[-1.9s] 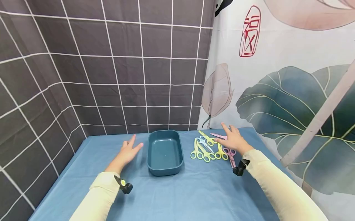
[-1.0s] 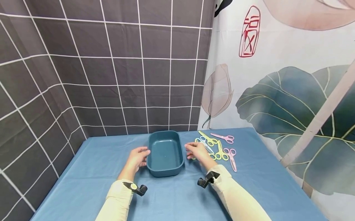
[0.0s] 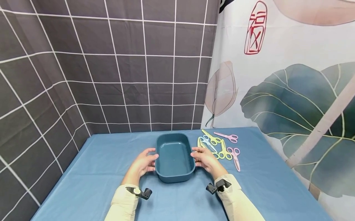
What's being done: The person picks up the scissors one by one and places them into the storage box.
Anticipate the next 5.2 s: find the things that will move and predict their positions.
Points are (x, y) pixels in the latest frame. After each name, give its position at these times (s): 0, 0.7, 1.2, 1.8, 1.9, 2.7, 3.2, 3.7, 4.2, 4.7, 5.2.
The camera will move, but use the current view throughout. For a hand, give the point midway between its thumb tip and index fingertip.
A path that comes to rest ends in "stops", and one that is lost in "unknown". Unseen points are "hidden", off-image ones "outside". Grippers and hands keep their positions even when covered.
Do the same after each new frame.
pink scissors: (235, 157) (234, 155) (234, 153) (234, 154) (234, 154) (231, 152) (210, 147) (192, 139) (178, 140) (168, 144) (167, 149)
right hand: (193, 152) (231, 145) (238, 150) (238, 152) (239, 152) (235, 148) (213, 141) (194, 133) (179, 135) (171, 139) (169, 145)

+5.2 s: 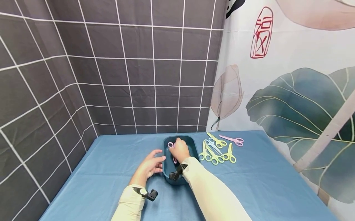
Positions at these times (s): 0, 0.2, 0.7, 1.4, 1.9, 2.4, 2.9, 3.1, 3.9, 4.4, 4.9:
right hand: (175, 147) (175, 148) (174, 149) (183, 136) (213, 134) (238, 141) (244, 141) (243, 139) (241, 141) (240, 143) (234, 137)

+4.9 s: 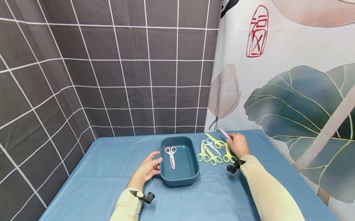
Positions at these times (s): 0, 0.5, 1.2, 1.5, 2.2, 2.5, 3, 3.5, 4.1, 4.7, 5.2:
pink scissors: (227, 136) (203, 135) (178, 160) (178, 166) (181, 167) stops
right hand: (232, 137) (207, 136) (182, 160) (182, 166) (187, 156) (193, 152) (209, 147) (229, 146) (230, 149) (229, 150) (225, 146)

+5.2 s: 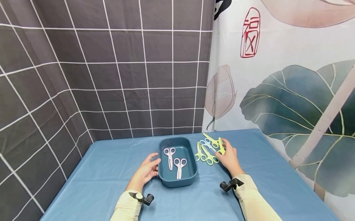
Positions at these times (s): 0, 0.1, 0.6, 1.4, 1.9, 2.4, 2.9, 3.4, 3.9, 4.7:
yellow scissors: (222, 149) (218, 148) (198, 149) (183, 161) (181, 165) stops
right hand: (222, 146) (219, 145) (197, 146) (181, 152) (187, 147) (210, 143) (220, 141) (218, 139) (218, 140) (223, 140)

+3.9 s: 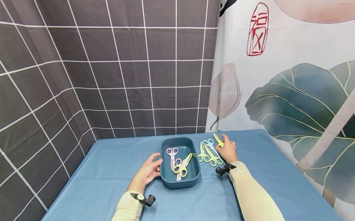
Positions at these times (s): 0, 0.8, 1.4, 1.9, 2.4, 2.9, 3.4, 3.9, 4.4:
yellow scissors: (220, 142) (222, 143) (214, 139) (195, 142) (183, 150) (183, 169) stops
right hand: (222, 140) (227, 141) (218, 138) (197, 142) (184, 150) (188, 146) (204, 143) (218, 144) (220, 147)

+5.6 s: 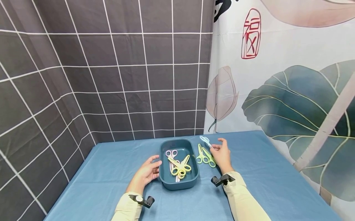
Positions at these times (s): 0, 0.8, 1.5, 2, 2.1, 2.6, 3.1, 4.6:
light blue scissors: (208, 142) (183, 145) (184, 158) stops
light green scissors: (210, 158) (210, 158) (210, 158) (210, 158) (210, 158) (210, 158) (211, 157) (175, 161)
right hand: (218, 144) (193, 144) (191, 144) (207, 151) (207, 153) (211, 156) (213, 155) (175, 161)

